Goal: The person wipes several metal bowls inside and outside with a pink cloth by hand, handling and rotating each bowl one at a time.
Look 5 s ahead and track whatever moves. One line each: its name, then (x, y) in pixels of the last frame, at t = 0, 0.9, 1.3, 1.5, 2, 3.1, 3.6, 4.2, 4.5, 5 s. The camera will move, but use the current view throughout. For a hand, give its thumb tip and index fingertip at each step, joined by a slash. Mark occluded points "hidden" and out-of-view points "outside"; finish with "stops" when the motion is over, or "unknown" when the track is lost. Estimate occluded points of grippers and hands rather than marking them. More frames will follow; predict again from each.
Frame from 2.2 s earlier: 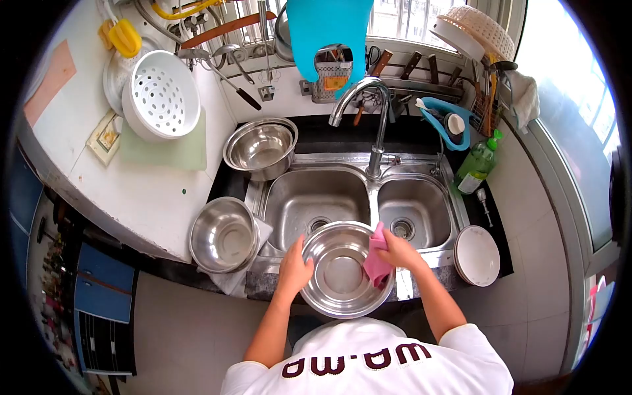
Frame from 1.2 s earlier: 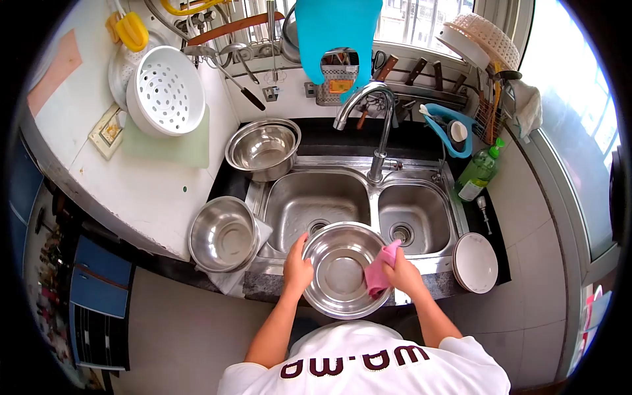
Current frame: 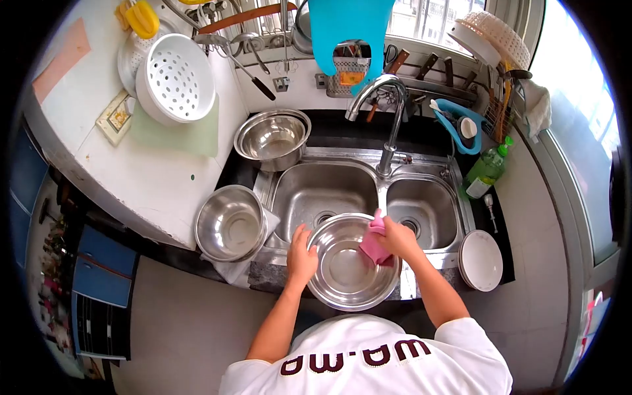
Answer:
wide-rimmed steel bowl: (353, 262) (338, 271) (344, 263) (346, 263) (352, 268) (352, 264) (339, 270) (345, 266) stops
pink cloth: (375, 241) (331, 238) (366, 239) (379, 256) (366, 238) (387, 265) (340, 235) (376, 256) (379, 265) (388, 251)
left hand: (314, 248)/(310, 232) (312, 241)/(309, 225) (307, 245)/(305, 232) (310, 247)/(308, 234) (317, 249)/(312, 230) (314, 251)/(309, 233) (314, 239)/(309, 223) (311, 243)/(309, 228) (309, 246)/(307, 232) (362, 306)/(364, 279)
right hand: (373, 238)/(382, 228) (322, 236)/(317, 224) (364, 236)/(371, 225) (381, 253)/(392, 243) (363, 236)/(358, 219) (390, 260)/(399, 245) (338, 230)/(325, 215) (380, 252)/(386, 236) (386, 262)/(392, 250) (398, 243)/(394, 238)

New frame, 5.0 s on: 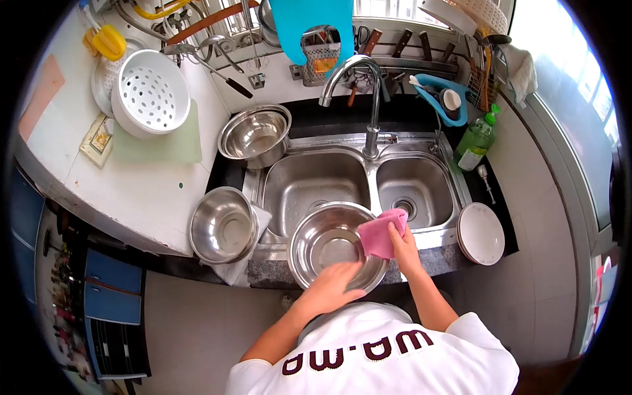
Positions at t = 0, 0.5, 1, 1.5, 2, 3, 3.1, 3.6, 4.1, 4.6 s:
wide-rimmed steel bowl: (337, 250) (333, 224) (347, 227) (345, 204) (370, 231) (318, 190) (323, 195) (328, 194) (378, 206) (319, 183)
pink cloth: (381, 234) (413, 218) (375, 170) (358, 216) (355, 206) (346, 183) (351, 175) (389, 183) (380, 197) (372, 209)
left hand: (360, 293)/(359, 265) (343, 251)/(343, 232) (350, 271)/(352, 242) (351, 246)/(346, 213) (361, 294)/(371, 261) (369, 216)/(345, 178) (374, 230)/(352, 191) (378, 256)/(362, 220) (384, 277)/(383, 252) (349, 232)/(353, 209)
right hand: (390, 225)/(386, 220) (416, 223)/(414, 210) (381, 173)/(363, 172) (341, 252)/(342, 216) (395, 172)/(368, 171) (350, 196)/(340, 173) (359, 180)/(346, 161) (390, 187)/(379, 167) (399, 208)/(387, 201) (381, 197)/(361, 193)

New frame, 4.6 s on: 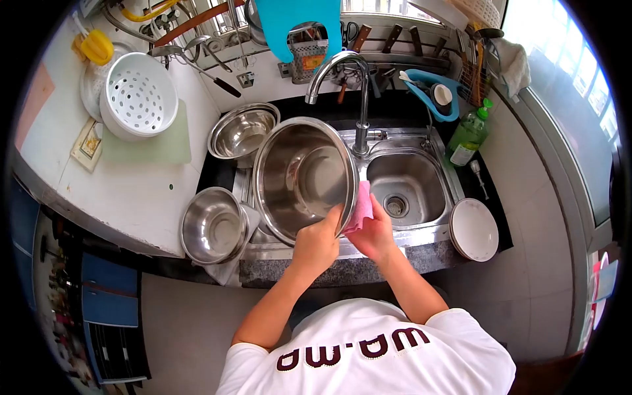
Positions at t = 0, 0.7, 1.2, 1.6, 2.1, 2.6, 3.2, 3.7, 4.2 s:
wide-rimmed steel bowl: (305, 182) (303, 196) (336, 219) (327, 215) (295, 185) (328, 205) (341, 212) (333, 223) (334, 206)
pink cloth: (360, 207) (345, 212) (344, 186) (373, 166) (339, 194) (331, 198) (377, 176) (341, 214) (350, 195)
left hand: (337, 231)/(341, 208) (289, 196)/(291, 186) (335, 267)/(328, 221) (317, 257)/(309, 223) (265, 180)/(280, 174) (314, 225)/(316, 200) (342, 272)/(335, 247) (305, 243)/(330, 216) (343, 276)/(333, 228)
right hand: (369, 195)/(348, 191) (341, 235)/(345, 200) (352, 193)/(337, 184) (383, 164)/(360, 151) (327, 229)/(326, 200) (333, 229)/(318, 222) (381, 174)/(357, 160) (332, 259)/(322, 236) (350, 232)/(340, 213)

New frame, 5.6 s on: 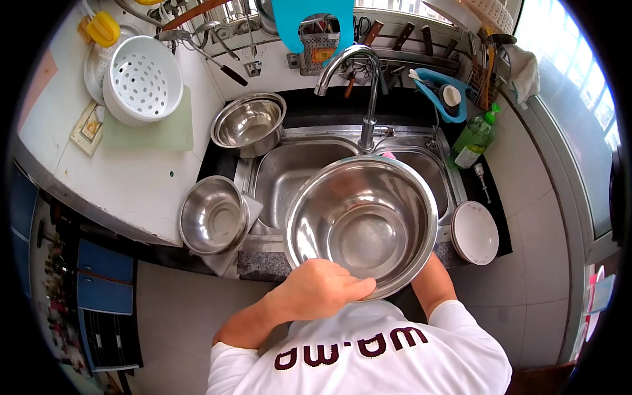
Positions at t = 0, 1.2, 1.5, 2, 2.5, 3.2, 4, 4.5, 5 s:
wide-rimmed steel bowl: (361, 228) (321, 209) (321, 211) (278, 159) (244, 116) (243, 118) stops
pink cloth: (389, 156) (400, 202) (363, 221) (398, 202) (383, 223) (383, 224) (366, 226) (336, 231) (358, 235)
narrow-rimmed steel bowl: (212, 214) (212, 214) (212, 214) (212, 214) (212, 214) (212, 214) (212, 214) (213, 214) (208, 195)
left hand: (350, 290)/(365, 283) (324, 250)/(329, 245) (319, 254)/(326, 254) (274, 206)/(279, 202) (244, 126)/(245, 111) (251, 132)/(253, 125) (245, 138)/(242, 128) (198, 243)/(190, 250) (199, 235)/(197, 230)
right hand: (405, 168)/(384, 164) (423, 202)/(406, 190) (354, 243)/(355, 235) (421, 188)/(411, 183) (405, 205)/(392, 201) (405, 205)/(393, 204) (386, 204)/(373, 202) (350, 206)/(338, 208) (375, 212)/(362, 211)

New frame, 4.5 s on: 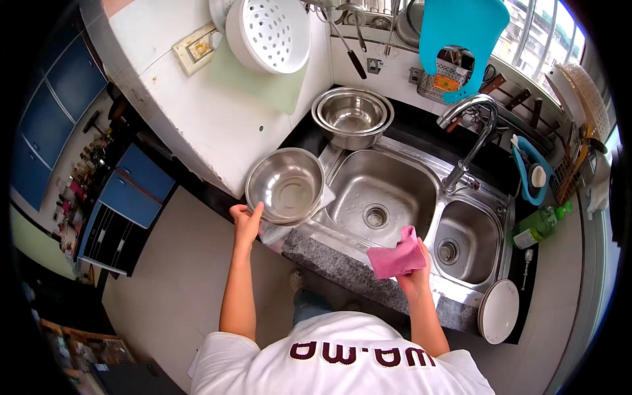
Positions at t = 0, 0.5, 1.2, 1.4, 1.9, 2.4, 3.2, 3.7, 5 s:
pink cloth: (397, 255) (413, 267) (403, 209) (412, 203) (412, 211) (426, 219) (427, 212) (461, 216) (464, 221)
narrow-rimmed steel bowl: (285, 185) (292, 166) (408, 235) (406, 231) (398, 202) (398, 213) (416, 200) (413, 204) (421, 201)
left hand: (260, 204)/(247, 207) (268, 200)/(267, 193) (376, 249)/(385, 237) (375, 254)/(371, 219) (365, 236)/(353, 192) (376, 227)/(386, 185) (383, 225)/(376, 181) (374, 219)/(384, 178) (382, 219)/(397, 176)
right hand: (420, 239)/(408, 236) (437, 254)/(427, 248) (405, 208)/(406, 177) (419, 194)/(423, 166) (416, 211)/(421, 204) (428, 213)/(431, 201) (433, 214)/(439, 206) (449, 208)/(458, 195) (461, 210)/(467, 197)

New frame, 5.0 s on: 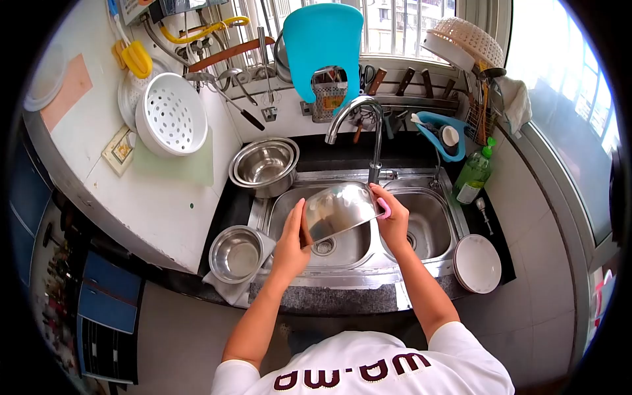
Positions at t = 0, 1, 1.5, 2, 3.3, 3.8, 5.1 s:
pink cloth: (383, 208) (367, 211) (367, 214) (348, 223) (346, 236) (378, 221) (378, 229)
narrow-rimmed steel bowl: (340, 211) (330, 207) (331, 205) (326, 210) (329, 224) (335, 230) (335, 240)
left hand: (309, 240)/(301, 200) (303, 224)/(306, 196) (310, 220)/(319, 195) (311, 225)/(319, 195) (317, 235)/(324, 210) (303, 242)/(299, 218) (308, 249)/(305, 223)
right hand: (376, 201)/(375, 188) (361, 201)/(358, 188) (362, 201)/(360, 188) (345, 212)/(343, 200) (343, 226)/(340, 214) (368, 219)/(369, 202) (367, 231)/(368, 215)

